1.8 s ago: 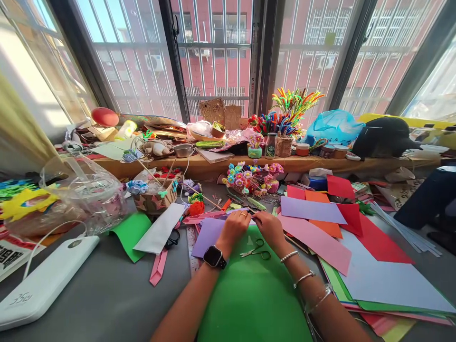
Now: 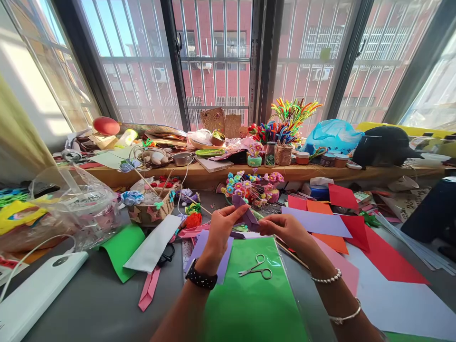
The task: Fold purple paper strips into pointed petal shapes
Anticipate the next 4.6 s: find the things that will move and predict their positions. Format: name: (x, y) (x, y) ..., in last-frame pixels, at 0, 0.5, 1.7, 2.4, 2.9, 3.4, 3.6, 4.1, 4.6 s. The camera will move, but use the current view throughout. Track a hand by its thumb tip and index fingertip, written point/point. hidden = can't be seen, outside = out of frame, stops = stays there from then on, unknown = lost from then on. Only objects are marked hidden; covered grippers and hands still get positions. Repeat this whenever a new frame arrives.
narrow folded purple paper petal: (244, 211) (252, 227) (267, 225) (261, 213) (255, 218) (253, 216) (206, 221) (193, 235) (226, 252)
left hand: (249, 208)/(249, 209) (257, 217)/(257, 223) (263, 234)/(261, 240) (256, 216)/(255, 214) (257, 217)/(256, 219) (244, 213)/(242, 215) (206, 221)/(204, 220) (191, 236)/(189, 230) (225, 254)/(223, 248)
right hand: (258, 223)/(257, 232) (260, 221)/(263, 229) (268, 218)/(272, 226) (272, 211)/(272, 217) (264, 215)/(267, 225) (264, 214)/(264, 219) (283, 204)/(280, 207) (261, 224)/(260, 227) (232, 253)/(227, 252)

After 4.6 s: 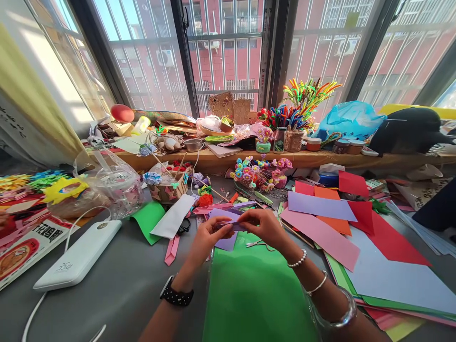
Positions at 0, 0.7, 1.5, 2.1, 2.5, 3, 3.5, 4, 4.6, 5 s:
narrow folded purple paper petal: (234, 224) (249, 216) (248, 214) (254, 221) stops
left hand: (233, 225)/(231, 221) (250, 217)/(250, 215) (245, 210)/(243, 205) (251, 221)/(249, 218) stops
right hand: (239, 226)/(235, 225) (251, 215)/(249, 214) (251, 219)/(248, 218) (259, 224)/(255, 222) (259, 224)/(256, 221) (259, 222)/(264, 222) (259, 223)/(262, 227) (259, 222)/(266, 228) (259, 222)/(261, 226) (261, 221)/(262, 224)

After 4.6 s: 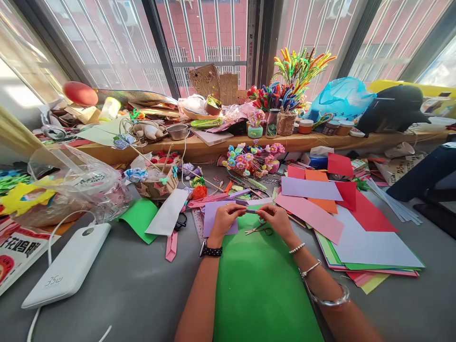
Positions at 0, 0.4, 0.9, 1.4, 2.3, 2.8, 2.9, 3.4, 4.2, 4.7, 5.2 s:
narrow folded purple paper petal: (251, 211) (251, 210) (252, 209) (251, 206) (251, 209) (248, 216) (247, 218) (247, 219) (245, 217) (244, 218) (255, 205)
left hand: (245, 210)/(247, 208) (246, 211)/(246, 208) (246, 210)/(246, 209) (245, 210)/(243, 204) (244, 209)/(243, 209) (245, 207)/(238, 195) (246, 207)/(238, 193) (244, 206)/(239, 196) (244, 205)/(235, 199) (240, 207)/(229, 202) (214, 209)/(206, 206)
right hand: (256, 211)/(258, 214) (258, 210)/(258, 212) (257, 213)/(258, 210) (261, 209)/(261, 210) (259, 211)/(258, 212) (251, 218)/(253, 220) (249, 220)/(251, 222) (249, 222)/(253, 226) (247, 225)/(252, 227) (248, 226)/(252, 229) (258, 210)/(259, 214)

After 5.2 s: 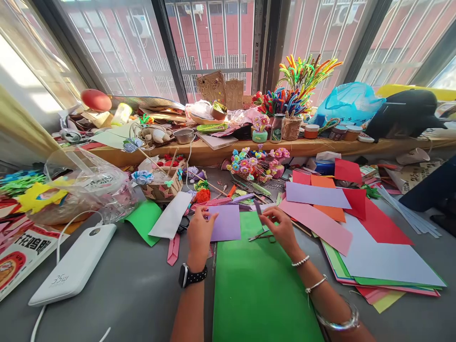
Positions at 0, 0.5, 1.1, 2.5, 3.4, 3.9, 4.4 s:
purple paper square: (224, 222) (216, 220) (255, 211) (261, 226) (259, 224) (261, 225) (264, 228)
left hand: (217, 214)/(209, 210) (207, 221)/(204, 225) (243, 211)/(242, 215) (256, 220)/(256, 219) (252, 217)/(253, 218) (256, 221)/(254, 221) (261, 225)/(258, 229)
right hand: (262, 216)/(263, 220) (264, 215)/(260, 206) (266, 213)/(260, 208) (263, 216)/(260, 217) (258, 222)/(261, 227) (259, 222)/(266, 228) (263, 216)/(265, 225)

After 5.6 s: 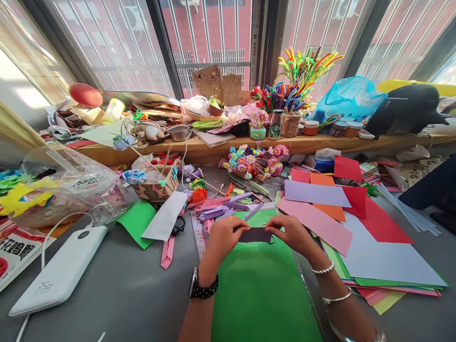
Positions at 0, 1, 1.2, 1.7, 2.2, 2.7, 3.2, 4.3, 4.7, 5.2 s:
purple paper square: (255, 235) (262, 225) (258, 230) (256, 233) (253, 236) (252, 235) (249, 224) (251, 225) (252, 231) (252, 232)
left hand: (248, 227)/(252, 229) (209, 217)/(214, 217) (245, 230)/(248, 225) (247, 229)/(253, 232) (246, 235)/(253, 237) (243, 233)/(247, 228) (235, 230)/(238, 232) (238, 230)/(242, 233) (234, 233)/(239, 232) (241, 232)/(247, 233)
right hand: (264, 228)/(264, 233) (278, 222)/(275, 226) (270, 227)/(267, 231) (262, 230)/(259, 232) (258, 234)/(254, 235) (260, 232)/(256, 235) (273, 220)/(267, 218) (278, 218)/(270, 215) (264, 230)/(258, 232) (262, 231)/(256, 232)

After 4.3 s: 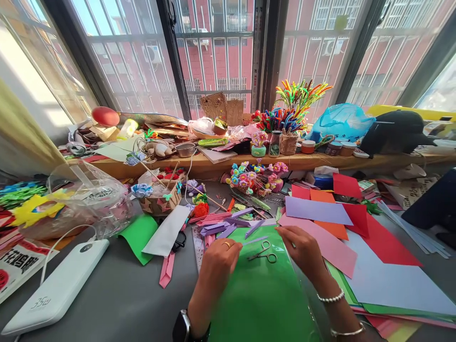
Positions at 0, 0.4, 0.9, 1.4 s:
purple paper square: (253, 241) (254, 248) (254, 249) (254, 256)
right hand: (280, 235)/(272, 232) (266, 247)/(260, 249) (264, 248)/(258, 249) (261, 249)/(255, 248)

